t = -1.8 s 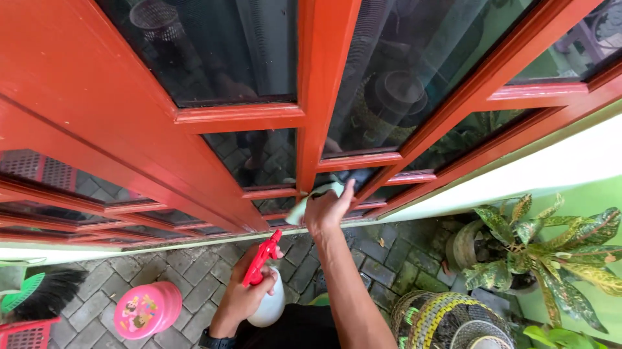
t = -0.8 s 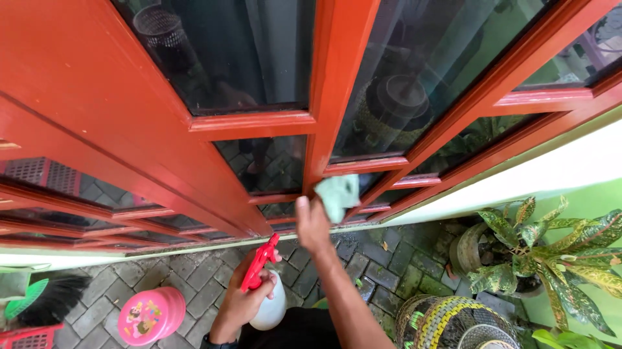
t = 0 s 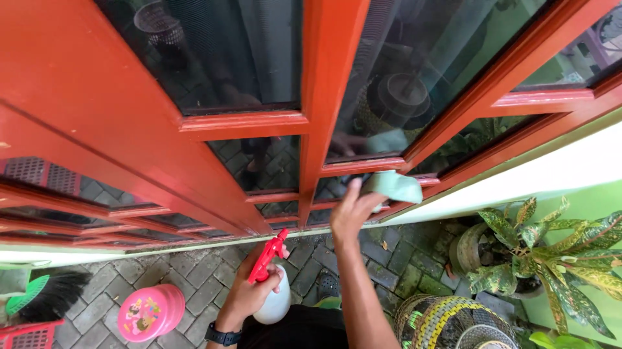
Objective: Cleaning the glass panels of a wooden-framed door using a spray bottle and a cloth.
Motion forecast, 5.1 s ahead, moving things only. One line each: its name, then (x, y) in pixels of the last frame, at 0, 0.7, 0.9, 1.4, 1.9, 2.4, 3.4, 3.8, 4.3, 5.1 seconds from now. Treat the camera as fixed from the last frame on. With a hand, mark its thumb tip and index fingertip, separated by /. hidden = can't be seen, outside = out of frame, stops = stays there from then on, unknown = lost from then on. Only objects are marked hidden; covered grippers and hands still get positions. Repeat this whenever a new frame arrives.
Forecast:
light green cloth: (392, 187) (379, 190) (370, 193) (331, 190) (337, 186) (342, 182) (346, 183) (353, 186) (358, 187) (354, 200)
right hand: (357, 181)/(378, 176) (342, 186)/(354, 186) (343, 187)/(364, 183) (301, 198)/(316, 183) (324, 183)/(326, 179) (326, 181)/(329, 177) (350, 176)/(356, 176) (355, 181)/(359, 183) (362, 182)/(368, 183) (369, 187)/(372, 187)

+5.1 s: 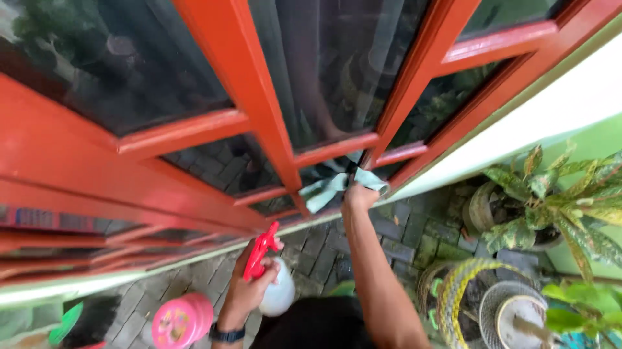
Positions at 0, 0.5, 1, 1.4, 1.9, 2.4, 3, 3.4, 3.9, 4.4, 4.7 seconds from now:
white spray bottle with red trigger: (271, 274) (266, 285) (251, 295) (242, 308) (253, 300) (244, 302) (250, 301) (263, 297) (254, 294) (256, 294) (262, 296)
light green cloth: (342, 185) (355, 178) (347, 192) (340, 199) (313, 200) (314, 194) (314, 191) (323, 195) (321, 188) (324, 185) (318, 194)
left hand: (277, 266)/(273, 239) (272, 272)/(268, 244) (260, 282)/(255, 255) (247, 295)/(240, 271) (260, 291)/(253, 262) (253, 290)/(246, 262) (260, 288)/(253, 259) (273, 288)/(269, 262) (262, 288)/(257, 262) (265, 287)/(258, 261) (272, 287)/(267, 263)
right hand: (355, 169)/(358, 169) (356, 162)/(363, 160) (334, 187)/(341, 186) (347, 188)/(350, 187) (313, 192)/(317, 192) (313, 190)/(317, 190) (308, 188)/(312, 186) (309, 195)/(316, 192) (311, 188)/(319, 182) (317, 187)/(324, 184) (319, 191)/(326, 188)

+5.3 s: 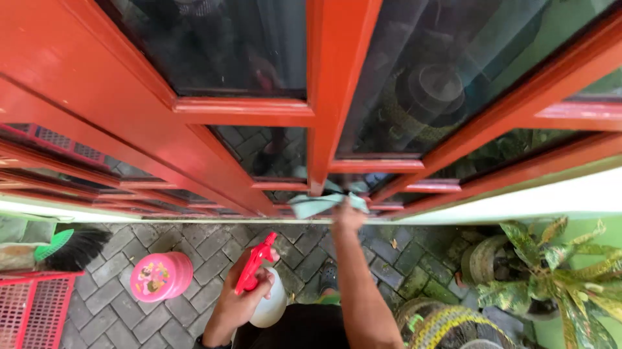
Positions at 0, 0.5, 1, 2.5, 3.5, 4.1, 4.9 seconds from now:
white spray bottle with red trigger: (263, 285) (246, 288) (254, 277) (273, 271) (251, 272) (224, 263) (272, 226)
light green cloth: (328, 204) (350, 200) (352, 197) (366, 239) (376, 192) (371, 198) (383, 194)
left hand: (271, 278)/(271, 254) (255, 279)/(253, 251) (267, 269)/(269, 242) (287, 264)/(291, 239) (257, 271)/(267, 241) (230, 258)/(240, 233) (278, 221)/(294, 200)
right hand: (347, 196)/(349, 198) (370, 193)/(371, 194) (375, 190)/(374, 191) (383, 238)/(382, 232) (350, 189)/(355, 185) (339, 196)/(342, 193) (334, 198)/(341, 191)

